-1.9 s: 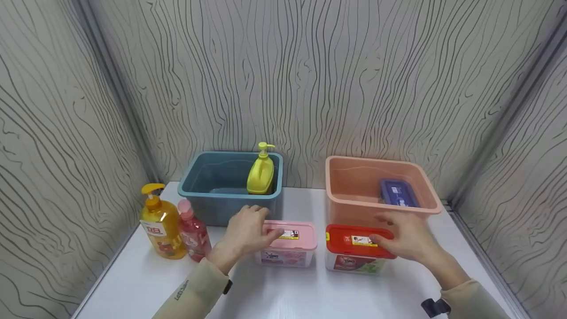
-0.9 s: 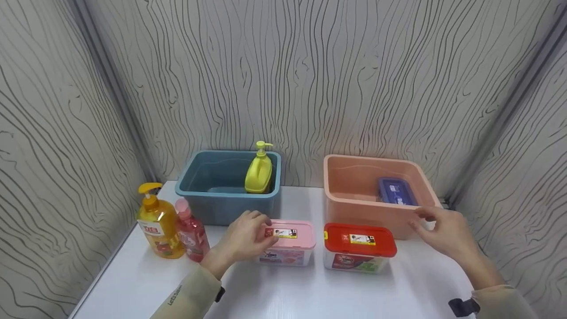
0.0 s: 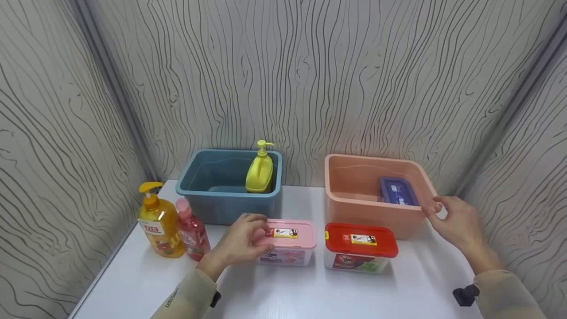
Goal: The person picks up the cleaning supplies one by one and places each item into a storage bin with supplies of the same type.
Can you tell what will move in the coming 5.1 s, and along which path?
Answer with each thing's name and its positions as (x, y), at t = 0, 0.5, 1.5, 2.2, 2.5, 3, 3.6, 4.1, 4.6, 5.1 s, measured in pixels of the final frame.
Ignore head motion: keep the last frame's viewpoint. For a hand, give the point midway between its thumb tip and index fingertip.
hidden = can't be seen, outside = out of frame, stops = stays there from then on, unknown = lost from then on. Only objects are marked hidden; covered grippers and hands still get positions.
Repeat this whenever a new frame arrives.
pink-lidded laundry pod box: (284, 242) (284, 242) (284, 242) (285, 241) (282, 235) (285, 229) (292, 209) (304, 196) (317, 188) (331, 179)
left hand: (280, 247) (284, 249) (287, 246) (287, 244) (285, 239) (287, 232) (294, 214) (305, 198) (319, 188) (333, 178)

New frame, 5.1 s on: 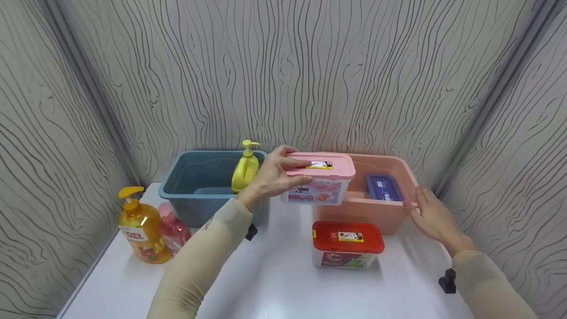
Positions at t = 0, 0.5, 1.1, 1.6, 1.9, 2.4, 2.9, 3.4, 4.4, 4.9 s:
pink-lidded laundry pod box: (317, 178) (329, 167) (345, 163) (352, 164) (351, 167) (349, 172) (348, 173) (349, 177) (351, 186) (350, 189)
left hand: (319, 177) (331, 167) (349, 163) (356, 165) (355, 168) (353, 173) (352, 174) (353, 181) (351, 195) (346, 199)

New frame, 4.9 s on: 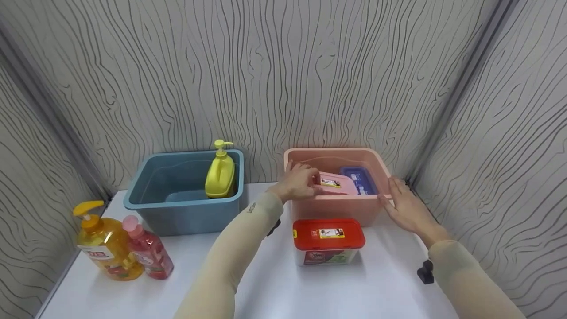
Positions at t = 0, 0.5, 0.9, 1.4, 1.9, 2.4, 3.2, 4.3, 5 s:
left hand: (325, 194) (323, 190) (328, 192) (323, 198) (322, 210) (320, 216) (323, 239) (331, 249) (334, 248)

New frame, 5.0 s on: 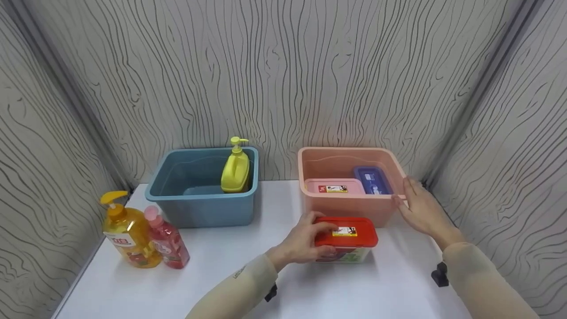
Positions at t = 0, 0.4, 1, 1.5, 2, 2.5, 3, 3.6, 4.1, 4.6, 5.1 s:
red-lidded laundry pod box: (341, 239) (342, 241) (347, 236) (352, 212) (354, 194) (350, 177) (345, 163) (339, 152) (338, 154) (334, 157) (335, 166)
left hand: (346, 247) (347, 248) (349, 245) (352, 219) (353, 198) (350, 182) (346, 165) (343, 155) (342, 159) (339, 159) (337, 171)

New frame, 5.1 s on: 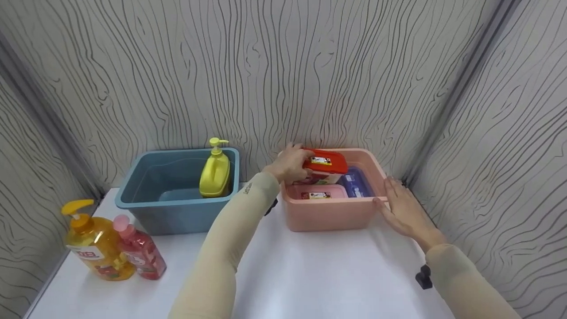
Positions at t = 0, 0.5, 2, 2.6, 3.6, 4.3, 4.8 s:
red-lidded laundry pod box: (318, 167) (314, 165) (313, 179) stops
left hand: (320, 172) (316, 168) (311, 178) (297, 184) (263, 208) (241, 232) (215, 243)
right hand: (387, 197) (387, 197) (386, 196) (386, 196) (383, 196) (360, 206) (336, 210)

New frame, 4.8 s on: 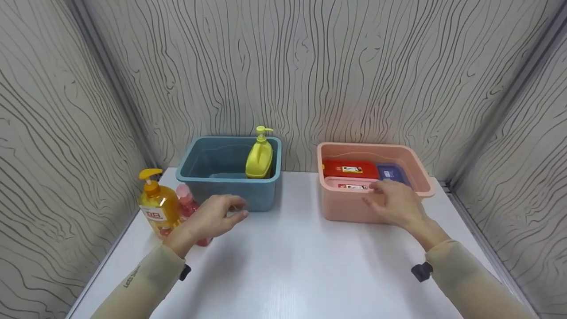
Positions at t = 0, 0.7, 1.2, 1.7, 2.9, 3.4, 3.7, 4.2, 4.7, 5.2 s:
small red soap bottle with pink pump: (190, 211) (190, 211) (190, 211) (190, 211) (190, 211) (197, 218) (198, 218) (198, 216) (200, 216) (203, 215)
left hand: (257, 218) (223, 214) (200, 211) (189, 204) (195, 195) (203, 203) (202, 209) (202, 205) stops
right hand: (372, 200) (329, 197) (307, 192) (293, 186) (279, 186) stops

